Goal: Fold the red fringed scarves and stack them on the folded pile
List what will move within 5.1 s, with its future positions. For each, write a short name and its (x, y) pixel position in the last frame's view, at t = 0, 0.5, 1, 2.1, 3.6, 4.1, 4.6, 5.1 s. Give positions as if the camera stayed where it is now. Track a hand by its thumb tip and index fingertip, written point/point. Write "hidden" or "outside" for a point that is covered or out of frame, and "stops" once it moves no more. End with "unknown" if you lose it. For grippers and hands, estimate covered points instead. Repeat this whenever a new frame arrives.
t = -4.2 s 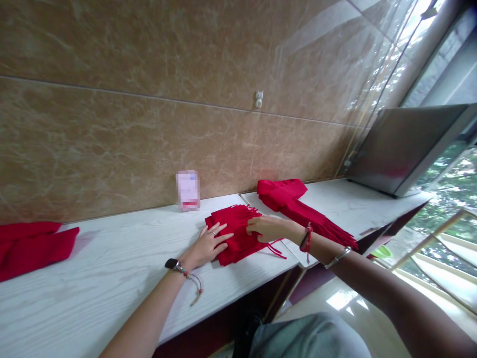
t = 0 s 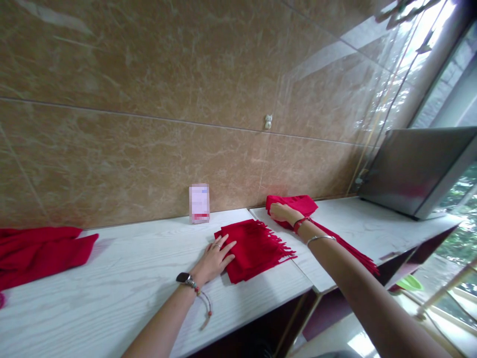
red fringed scarf: (252, 250) (252, 249) (251, 249) (248, 254) (198, 258) (203, 256) (199, 257) (199, 257)
left hand: (235, 256)/(236, 243) (234, 255)/(236, 243) (233, 255)/(235, 243) (231, 255)/(234, 243) (167, 245)/(163, 236) (188, 249)/(186, 235) (182, 251)/(173, 237) (181, 254)/(159, 229)

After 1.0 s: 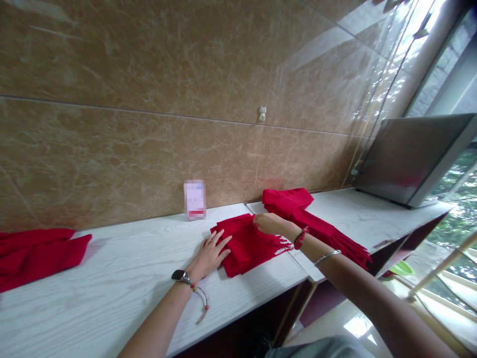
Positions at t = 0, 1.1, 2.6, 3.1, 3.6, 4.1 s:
red fringed scarf: (247, 244) (244, 248) (194, 254) (199, 252) (196, 253) (195, 253)
left hand: (230, 250)/(231, 238) (227, 250)/(230, 238) (162, 243)/(158, 234) (183, 246)/(182, 232) (177, 248)/(168, 235) (177, 251)/(153, 227)
right hand: (257, 226)/(256, 229) (237, 230)/(234, 230) (204, 240)/(205, 231) (238, 244)/(230, 233) (234, 248)/(227, 241) (234, 246)/(228, 238)

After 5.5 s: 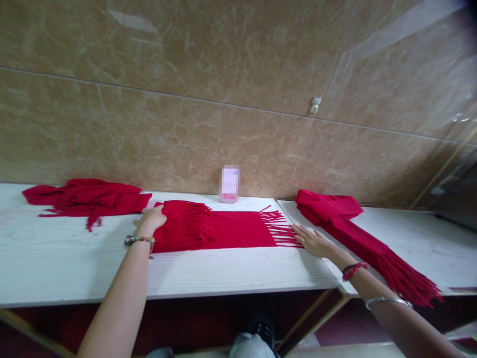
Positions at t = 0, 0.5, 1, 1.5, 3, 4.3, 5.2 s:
red fringed scarf: (215, 228) (217, 231) (217, 233) (222, 235) (211, 231) (189, 235) (188, 235)
left hand: (168, 217)/(166, 206) (210, 227)/(212, 217) (215, 218)/(217, 212) (225, 225)/(225, 217) (195, 222)/(203, 209) (128, 229)/(132, 209) (126, 228)/(132, 211)
right hand: (297, 237)/(291, 229) (233, 222)/(228, 214) (236, 218)/(233, 208) (250, 221)/(249, 214) (233, 228)/(230, 219) unknown

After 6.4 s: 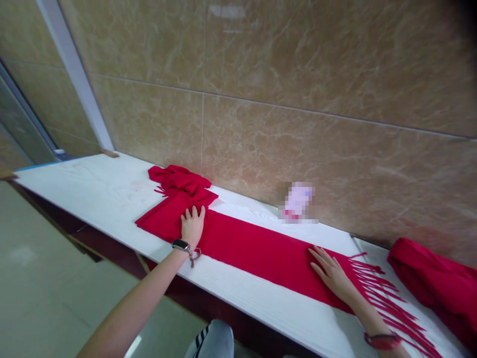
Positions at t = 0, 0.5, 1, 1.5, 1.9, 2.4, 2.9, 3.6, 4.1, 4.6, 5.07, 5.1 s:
red fringed scarf: (238, 244) (237, 246) (230, 247) (234, 245) (236, 246) (243, 246) (246, 245) (243, 244) (242, 242) (247, 250) (242, 242) (242, 243)
left hand: (198, 217)/(202, 207) (197, 216)/(202, 207) (167, 195)/(174, 189) (195, 217)/(199, 208) (208, 228)/(212, 218) (227, 234)/(230, 223) (226, 232)/(229, 222) (226, 232)/(229, 221) (227, 231)/(229, 220) (254, 238)/(257, 229) (219, 224)/(215, 213) (225, 224)/(222, 214)
right hand: (313, 264)/(309, 250) (315, 269)/(309, 254) (336, 280)/(328, 263) (253, 260)/(249, 244) (264, 262)/(260, 246) (277, 256)/(273, 242) (355, 276)/(347, 266) (284, 256)/(282, 242) (347, 272)/(341, 259) (277, 252)/(276, 239) unknown

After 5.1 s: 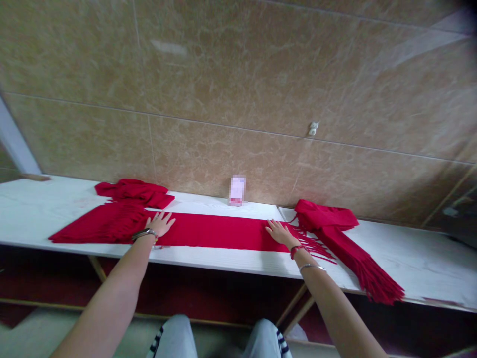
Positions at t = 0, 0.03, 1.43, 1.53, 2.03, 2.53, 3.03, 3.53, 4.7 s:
red fringed scarf: (200, 230) (199, 230) (205, 233) (206, 233) (175, 231) (184, 230) (205, 231) stops
left hand: (177, 219)/(173, 212) (182, 218)/(180, 212) (208, 227)/(209, 220) (206, 225)/(208, 219) (137, 222)/(130, 214) (169, 211)/(166, 203) (199, 222)/(200, 215) (188, 215)/(187, 208) (191, 215)/(192, 214)

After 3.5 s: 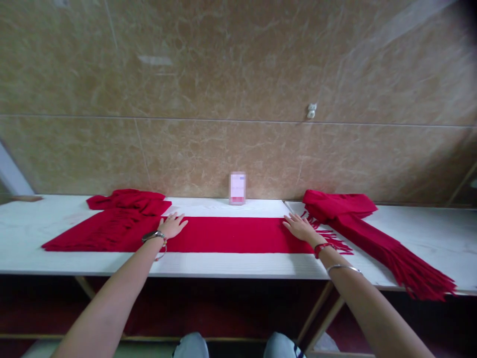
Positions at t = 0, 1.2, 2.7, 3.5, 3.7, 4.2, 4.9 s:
left hand: (187, 221)/(185, 214) (190, 220)/(191, 219) (171, 234)/(177, 233) (165, 239)/(173, 242) (170, 240)/(177, 239) (180, 238)/(198, 230) (167, 244)/(193, 234)
right hand: (284, 223)/(282, 217) (283, 222)/(279, 220) (304, 237)/(300, 240) (310, 239)/(292, 234) (307, 240)/(291, 236) (289, 239)/(272, 232) (289, 243)/(274, 239)

